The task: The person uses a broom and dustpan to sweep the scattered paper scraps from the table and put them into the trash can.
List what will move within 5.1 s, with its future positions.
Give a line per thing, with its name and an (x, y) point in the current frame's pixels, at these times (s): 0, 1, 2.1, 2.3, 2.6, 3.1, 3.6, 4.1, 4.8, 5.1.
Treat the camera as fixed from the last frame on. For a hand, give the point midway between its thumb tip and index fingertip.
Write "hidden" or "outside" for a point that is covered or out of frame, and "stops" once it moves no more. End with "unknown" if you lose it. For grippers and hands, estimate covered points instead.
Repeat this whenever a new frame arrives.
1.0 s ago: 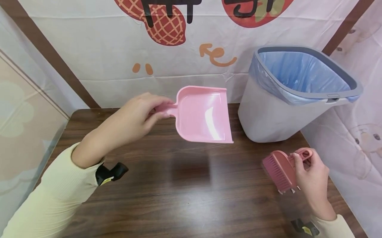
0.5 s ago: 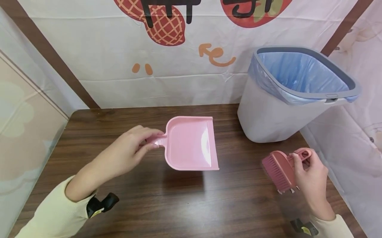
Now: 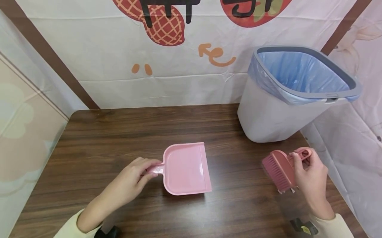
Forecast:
pink dustpan: (185, 169) (181, 183) stops
small reddish-pink hand broom: (282, 169) (282, 170) (284, 170) (288, 169) (295, 169) (299, 171) (290, 171) (278, 168) (265, 169) (273, 155)
pile of pale pink paper scraps: hidden hidden hidden hidden (278, 174) (278, 174) (279, 175) (271, 173) (249, 174) (249, 174)
left hand: (152, 168) (151, 182) (154, 185) stops
right hand: (288, 153) (288, 154) (290, 154) (295, 153) (306, 153) (304, 156) (289, 156) (276, 155) (268, 151) (276, 145)

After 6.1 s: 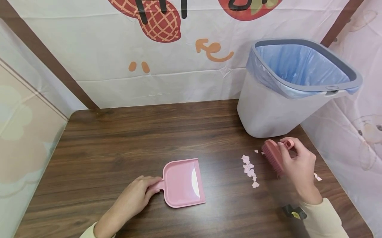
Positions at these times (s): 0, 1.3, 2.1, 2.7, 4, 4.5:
small reddish-pink hand broom: (274, 156) (255, 162) (262, 184) (255, 162) (258, 159) (249, 159)
right hand: (273, 141) (256, 157) (259, 168) (259, 152) (255, 145) (244, 147)

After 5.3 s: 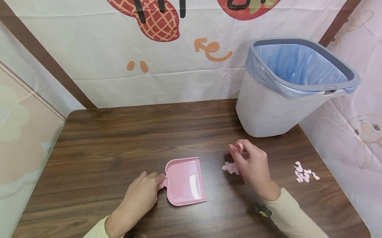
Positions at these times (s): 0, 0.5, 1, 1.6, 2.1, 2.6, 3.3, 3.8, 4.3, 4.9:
small reddish-pink hand broom: (236, 159) (221, 158) (207, 162) (201, 169) (195, 171) (207, 166) (225, 164) (253, 162) (275, 164) (292, 166)
pile of pale pink paper scraps: (231, 168) (217, 171) (206, 176) (197, 180) (187, 183) stops
right hand: (226, 148) (211, 152) (200, 155) (191, 158) (189, 156) (202, 150) (223, 147) (257, 145) (284, 147) (301, 149)

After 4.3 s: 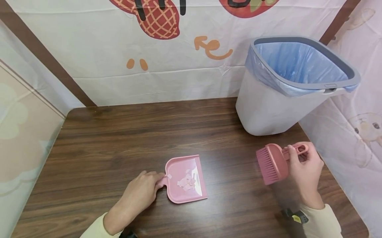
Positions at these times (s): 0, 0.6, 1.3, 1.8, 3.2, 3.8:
pink dustpan: (185, 179) (185, 179) (188, 176) (186, 160) (201, 75) (231, 46)
small reddish-pink hand broom: (275, 163) (291, 165) stops
pile of pale pink paper scraps: (187, 182) (187, 182) (190, 178) (189, 163) (204, 78) (234, 50)
left hand: (156, 181) (157, 180) (159, 176) (156, 161) (164, 76) (193, 45)
right hand: (284, 146) (301, 148) stops

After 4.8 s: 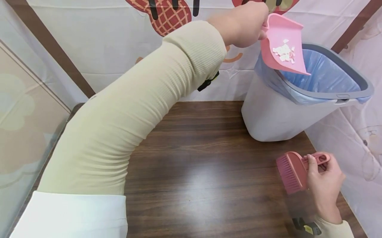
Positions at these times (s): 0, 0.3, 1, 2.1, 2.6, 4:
pink dustpan: (284, 44) (286, 47) (304, 49) (330, 61) (335, 55) (295, 55)
pile of pale pink paper scraps: (285, 52) (286, 56) (295, 73) hidden hidden hidden
left hand: (258, 34) (264, 35) (279, 40) (303, 44) (306, 34) (257, 45)

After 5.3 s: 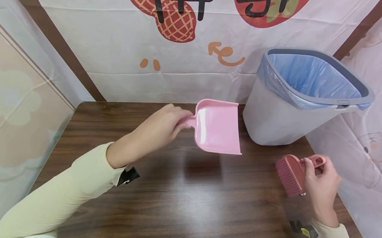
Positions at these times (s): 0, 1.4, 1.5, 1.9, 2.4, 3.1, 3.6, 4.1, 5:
pink dustpan: (217, 127) (187, 182) stops
small reddish-pink hand broom: (294, 174) (294, 174) (293, 174) (294, 174) (313, 173) (328, 182) (320, 181) (306, 177) (277, 170)
pile of pale pink paper scraps: hidden hidden hidden hidden hidden (308, 185) (306, 185) (295, 181) (267, 175)
left hand: (186, 126) (158, 180) stops
right hand: (300, 158) (300, 159) (300, 159) (301, 158) (323, 160) (334, 167) (326, 165) (310, 161) (278, 154)

